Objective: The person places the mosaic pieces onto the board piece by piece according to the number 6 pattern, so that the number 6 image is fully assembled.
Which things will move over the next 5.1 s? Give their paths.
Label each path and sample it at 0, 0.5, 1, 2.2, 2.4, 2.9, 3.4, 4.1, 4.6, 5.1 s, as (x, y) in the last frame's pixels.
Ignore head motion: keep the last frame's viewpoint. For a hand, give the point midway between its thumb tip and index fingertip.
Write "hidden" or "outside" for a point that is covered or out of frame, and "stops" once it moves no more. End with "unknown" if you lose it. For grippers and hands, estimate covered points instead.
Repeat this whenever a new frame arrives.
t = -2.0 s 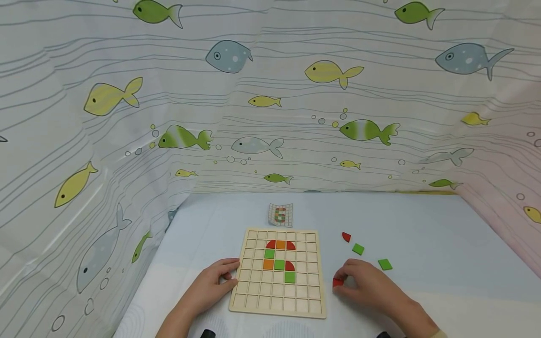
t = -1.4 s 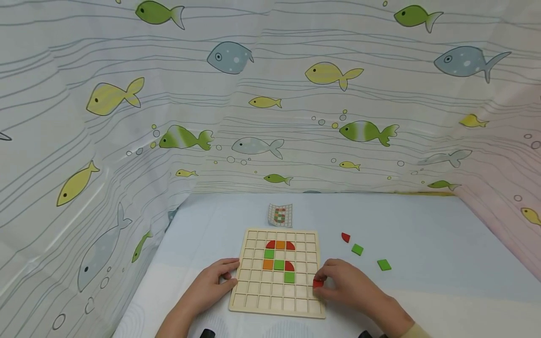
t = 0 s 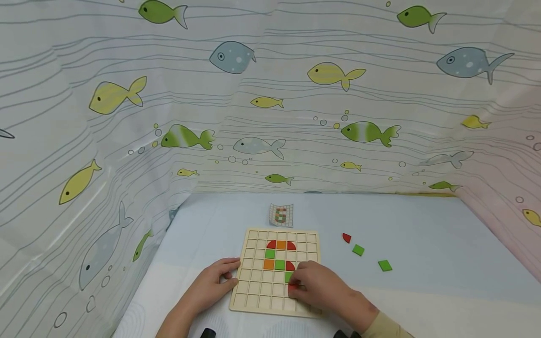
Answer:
right hand: (285, 295) (282, 295) (282, 295) (325, 275) (333, 272) (347, 269) (368, 263) (378, 267) stops

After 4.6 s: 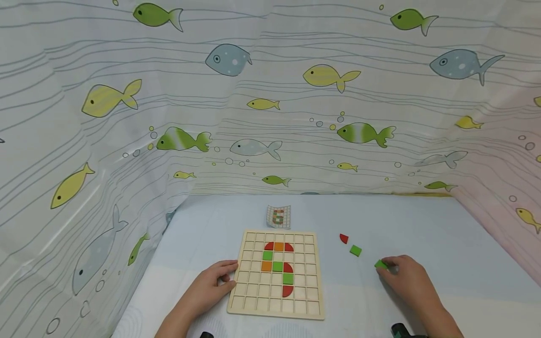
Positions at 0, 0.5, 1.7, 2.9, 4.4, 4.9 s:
green square mosaic piece: (381, 266) (378, 267) (349, 267) (309, 276) (277, 290) (275, 291)
right hand: (377, 269) (373, 270) (345, 271) (303, 279) (270, 296) (267, 297)

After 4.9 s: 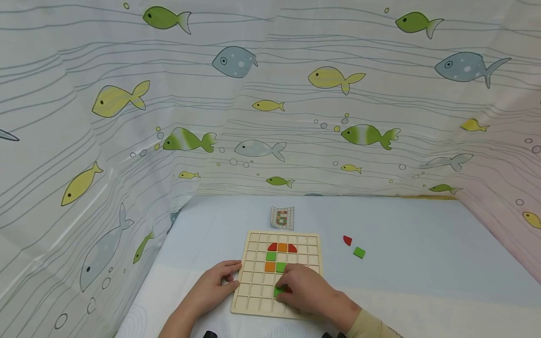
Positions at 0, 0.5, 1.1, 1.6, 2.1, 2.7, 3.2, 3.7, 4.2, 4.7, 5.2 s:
red quarter-circle mosaic piece: (347, 240) (347, 240) (347, 240) (347, 240) (348, 240) (348, 239) (348, 240) (346, 241) (333, 247) (316, 255) (304, 263)
right hand: (270, 297) (271, 297) (278, 284) (302, 252) (317, 245) (342, 241) (343, 244) (342, 245) (327, 251) (310, 260) (297, 268)

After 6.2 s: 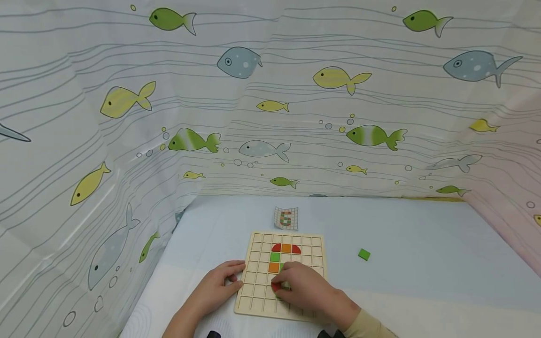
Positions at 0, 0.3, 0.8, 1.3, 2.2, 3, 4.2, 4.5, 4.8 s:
right hand: (269, 292) (264, 296) (264, 297) (265, 296) (296, 278) (329, 263) (359, 259) stops

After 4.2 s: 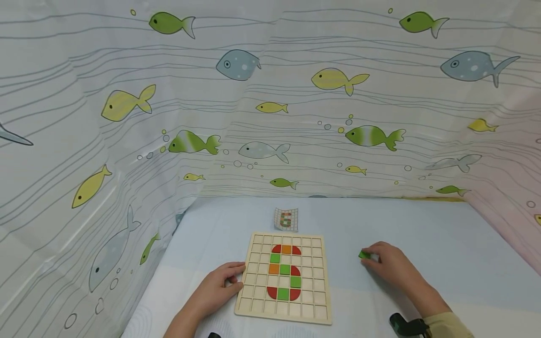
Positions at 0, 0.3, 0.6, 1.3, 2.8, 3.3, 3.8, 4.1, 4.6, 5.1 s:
green square mosaic piece: (364, 254) (364, 255) (362, 256) (347, 256) (302, 270) (289, 275) (278, 279) (274, 280) stops
right hand: (359, 259) (359, 261) (359, 260) (343, 259) (297, 274) (285, 277) (273, 283) (268, 285) stops

